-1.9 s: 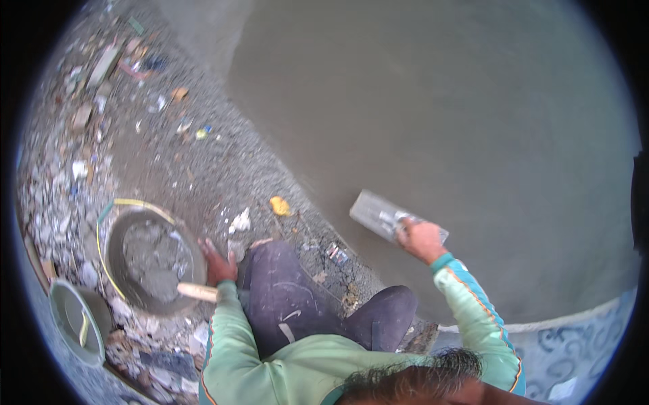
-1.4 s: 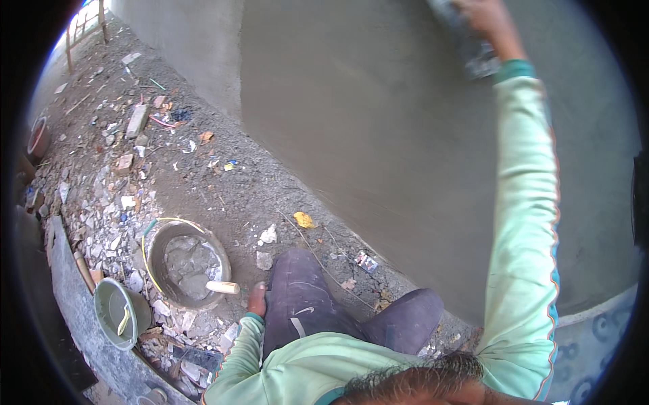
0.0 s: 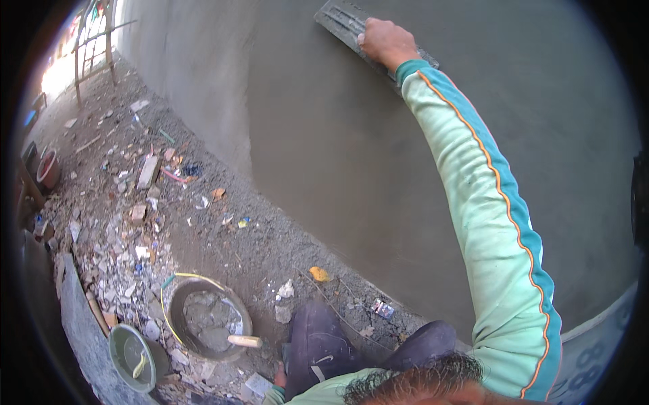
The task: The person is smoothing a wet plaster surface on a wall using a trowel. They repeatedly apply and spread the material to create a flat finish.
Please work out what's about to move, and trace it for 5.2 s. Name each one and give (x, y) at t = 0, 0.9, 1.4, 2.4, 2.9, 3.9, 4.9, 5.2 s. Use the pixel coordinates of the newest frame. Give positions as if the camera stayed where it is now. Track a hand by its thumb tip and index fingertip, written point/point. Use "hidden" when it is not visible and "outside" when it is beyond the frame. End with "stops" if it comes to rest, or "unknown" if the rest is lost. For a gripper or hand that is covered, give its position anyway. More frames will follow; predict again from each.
rectangular steel plastering trowel: (373, 44) (426, 279) (400, 322) (527, 240) (607, 182) (466, 92) (450, 121) (447, 7)
left hand: (284, 361)/(288, 365) (347, 363)/(337, 343) (398, 319)/(412, 323) (524, 288)/(519, 262) (384, 337)/(383, 317) (359, 332)/(355, 319) stops
right hand: (369, 36)/(374, 34) (421, 282)/(420, 279) (399, 333)/(398, 312) (492, 278)/(523, 261) (618, 176)/(623, 176) (478, 126)/(485, 118) (468, 138)/(470, 125) outside

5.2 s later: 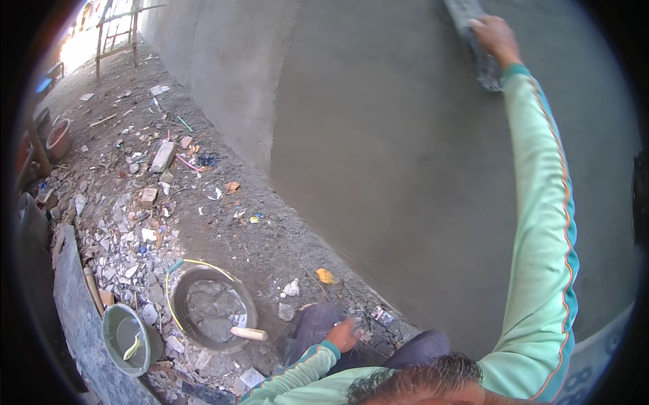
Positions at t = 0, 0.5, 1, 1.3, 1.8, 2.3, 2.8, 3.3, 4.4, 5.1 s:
rectangular steel plastering trowel: (475, 35) (356, 139) (372, 145) (382, 149) (428, 284) (470, 165) (440, 309) (381, 315) hidden (366, 263)
left hand: (361, 331)/(357, 320) (363, 326)/(358, 316) (360, 329)/(355, 318) (362, 328)/(357, 318) (365, 328)/(361, 317) (357, 328)/(353, 318) (373, 332)/(369, 326) (389, 319)/(392, 319) (463, 180)/(462, 183) (366, 262)/(367, 260)
right hand: (473, 21)/(479, 23) (347, 133)/(348, 134) unknown

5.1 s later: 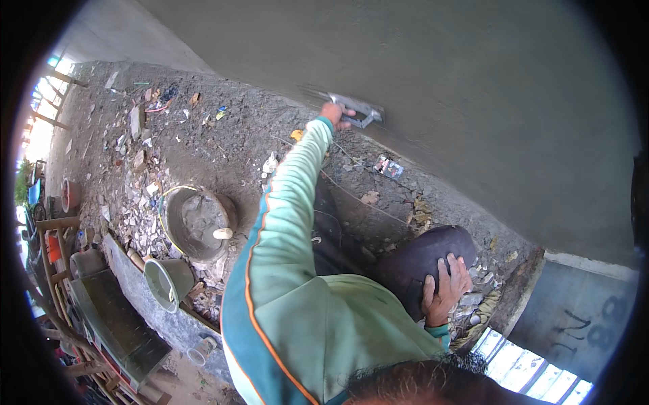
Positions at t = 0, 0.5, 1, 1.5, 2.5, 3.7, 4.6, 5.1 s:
rectangular steel plastering trowel: (345, 107) (348, 74) (354, 20) (391, 166) (475, 155) (397, 124) (357, 128) (342, 130)

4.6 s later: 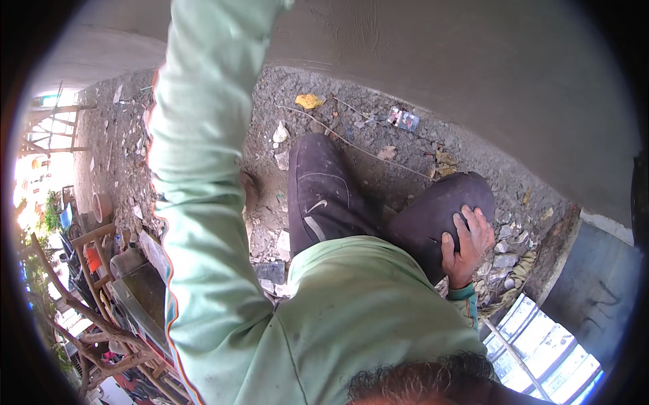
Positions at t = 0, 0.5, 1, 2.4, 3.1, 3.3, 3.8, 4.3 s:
rectangular steel plastering trowel: (360, 83) (347, 88) hidden (391, 57) hidden hidden outside hidden
right hand: (448, 235)/(457, 219) (450, 239)/(460, 223) (450, 232)/(460, 214) (398, 152)/(411, 113) unknown

